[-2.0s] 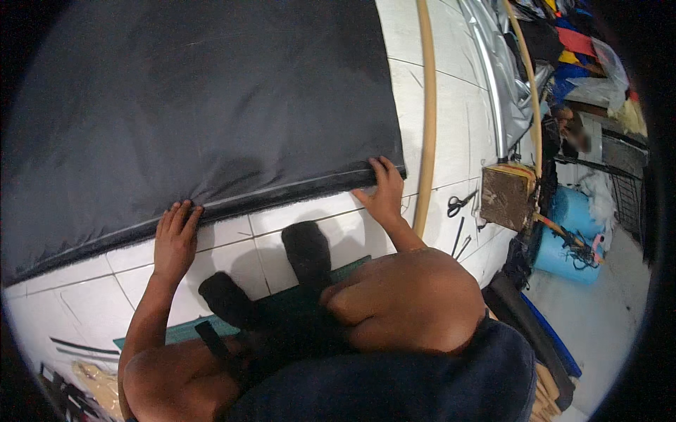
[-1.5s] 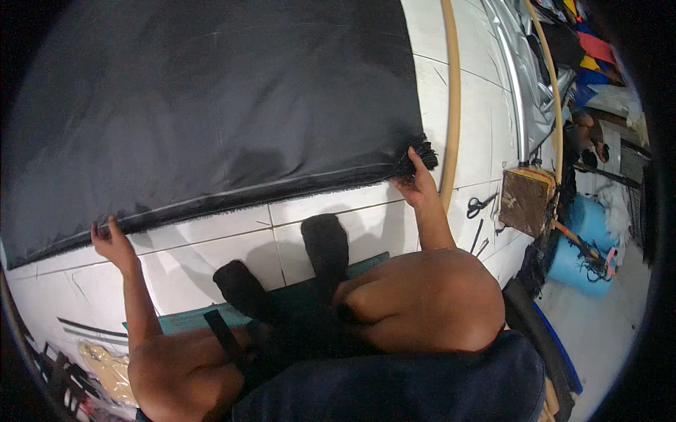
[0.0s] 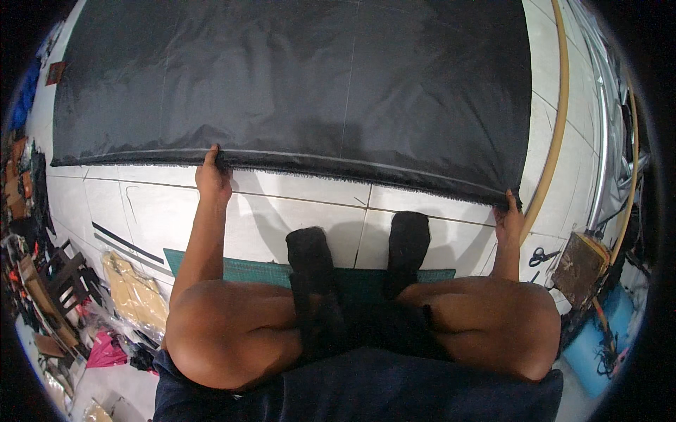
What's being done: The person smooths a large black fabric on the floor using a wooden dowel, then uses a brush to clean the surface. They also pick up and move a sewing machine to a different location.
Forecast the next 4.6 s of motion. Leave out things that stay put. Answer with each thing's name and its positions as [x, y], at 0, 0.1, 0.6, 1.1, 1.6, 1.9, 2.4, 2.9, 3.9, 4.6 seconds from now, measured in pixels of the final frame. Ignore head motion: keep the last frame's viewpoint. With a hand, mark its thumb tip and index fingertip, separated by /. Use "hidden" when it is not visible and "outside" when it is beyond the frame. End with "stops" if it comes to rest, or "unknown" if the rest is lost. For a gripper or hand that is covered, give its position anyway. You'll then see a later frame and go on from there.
large black fabric: [290, 84] [289, 84] outside stops
long cardboard tube: [556, 148] [556, 148] [556, 148] [556, 148] [561, 146] [609, 180] hidden hidden hidden hidden
left hand: [215, 147]/[215, 148] [214, 147]/[214, 150] [274, 163]/[267, 134] unknown
right hand: [509, 192]/[507, 191] [508, 189]/[505, 190] [384, 194]/[386, 158] [492, 194]/[506, 183] [528, 193]/[534, 206] [538, 240]/[541, 248] outside unknown

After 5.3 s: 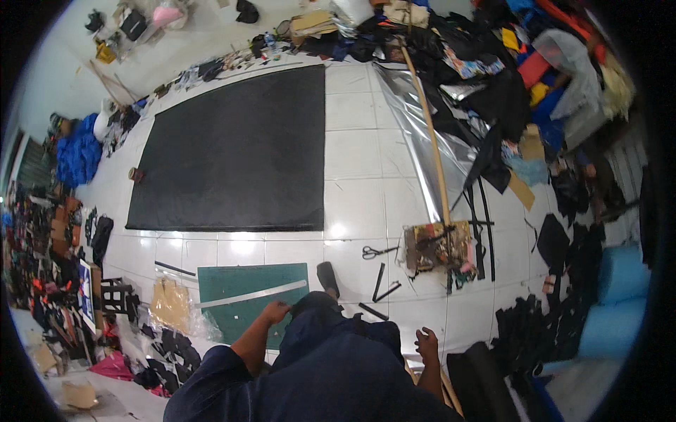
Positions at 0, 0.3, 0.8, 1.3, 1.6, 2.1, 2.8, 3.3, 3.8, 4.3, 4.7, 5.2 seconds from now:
left hand: [291, 306]/[286, 306] [247, 265]/[246, 269] [264, 270]/[263, 278] [272, 199]/[271, 206] [272, 208]/[272, 218] [264, 171]/[264, 180] [225, 114]/[225, 122] [226, 108]/[228, 116] [188, 101]/[189, 107] [190, 94]/[192, 101] [192, 91]/[197, 95] [170, 103]/[176, 105]
right hand: [420, 334]/[427, 330] [428, 282]/[430, 285] [405, 228]/[409, 233] [408, 119]/[410, 121] [376, 129]/[380, 131] [387, 118]/[393, 124] [340, 82]/[345, 87] [286, 36]/[290, 38] [267, 54]/[273, 54] [241, 53]/[244, 54] [195, 71]/[199, 70] [165, 90]/[169, 88]

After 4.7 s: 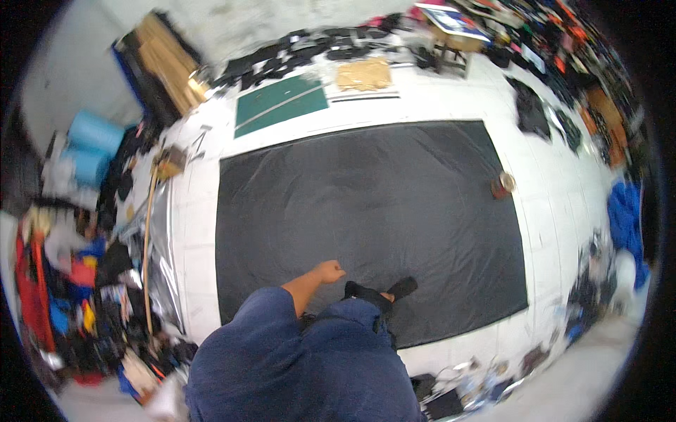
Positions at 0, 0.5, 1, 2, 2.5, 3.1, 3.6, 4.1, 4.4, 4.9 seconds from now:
left hand: [345, 276]/[339, 272] [401, 252]/[392, 254] [426, 271]/[419, 275] [538, 195]/[532, 195] [554, 226]/[549, 225] [573, 236]/[569, 232] [580, 268]/[577, 265] [581, 290]/[579, 285] [575, 323]/[574, 318] [535, 370]/[535, 367]
right hand: [412, 366]/[406, 367] [485, 320]/[478, 328] [527, 318]/[524, 323] [525, 320]/[517, 325] [509, 348]/[501, 351] [533, 323]/[523, 326] [521, 323]/[511, 321] [531, 303]/[522, 300] [512, 267]/[504, 262] [521, 252]/[518, 245]

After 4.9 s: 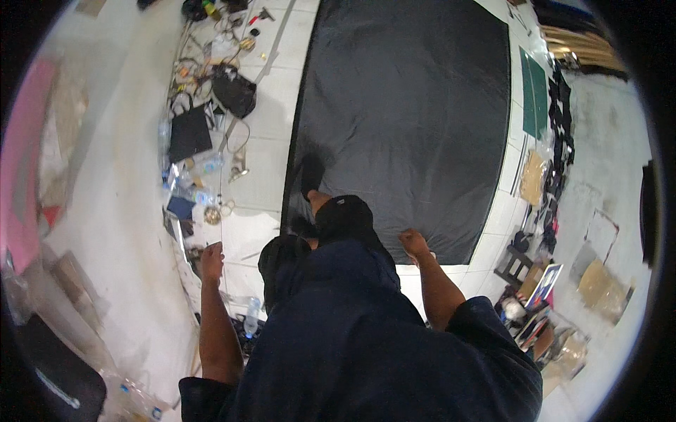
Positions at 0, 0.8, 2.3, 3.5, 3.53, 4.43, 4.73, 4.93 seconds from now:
left hand: [220, 245]/[222, 246] [232, 256]/[234, 259] [234, 91]/[236, 102] [330, 79]/[341, 93] [339, 89]/[349, 102] [410, 114]/[417, 122] [391, 129]/[401, 134] [369, 133]/[379, 138]
right hand: [399, 235]/[403, 235] [396, 192]/[400, 193] [415, 57]/[421, 62] outside outside outside outside outside

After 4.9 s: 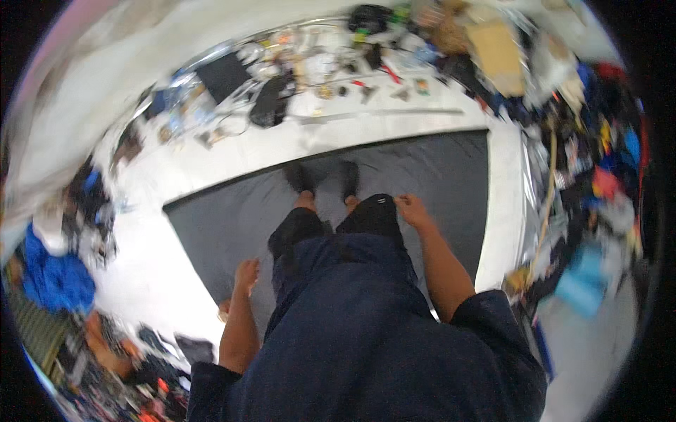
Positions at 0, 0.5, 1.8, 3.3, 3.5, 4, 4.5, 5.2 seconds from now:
left hand: [255, 258]/[258, 264] [243, 178]/[240, 186] [373, 143]/[362, 147] [411, 185]/[406, 194] [408, 210]/[408, 218] [449, 183]/[443, 190] [464, 171]/[459, 179] [465, 196]/[459, 201]
right hand: [396, 199]/[400, 198] [408, 241]/[411, 241] [459, 235]/[456, 235] [505, 192]/[504, 193] [509, 181]/[508, 182] [523, 173]/[522, 175] [526, 170]/[525, 170] [536, 152]/[535, 151]

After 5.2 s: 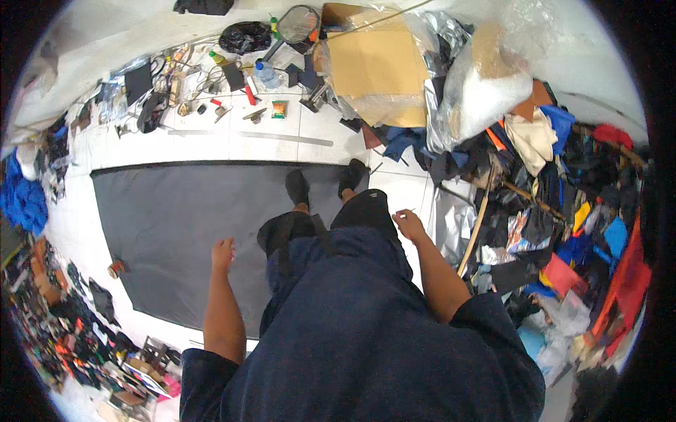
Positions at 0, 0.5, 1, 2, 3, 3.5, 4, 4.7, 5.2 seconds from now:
large metal bulldog clip: [222, 113] [222, 113] [222, 113] [222, 113] [222, 113] [222, 113] [222, 113] [225, 119] [263, 126]
left hand: [232, 238]/[233, 242] [283, 255]/[282, 263] [277, 249]/[278, 253] [338, 288]/[342, 288] [293, 323]/[299, 324] [284, 314]/[289, 317] [271, 198]/[265, 192] [266, 185]/[264, 176] [267, 185]/[264, 176]
right hand: [393, 215]/[399, 213] [421, 189]/[422, 189] [404, 161]/[405, 159] [388, 142]/[389, 137] [377, 203]/[383, 198] [330, 189]/[337, 180] [271, 142]/[272, 134] [225, 115]/[229, 111] [262, 122]/[266, 121]

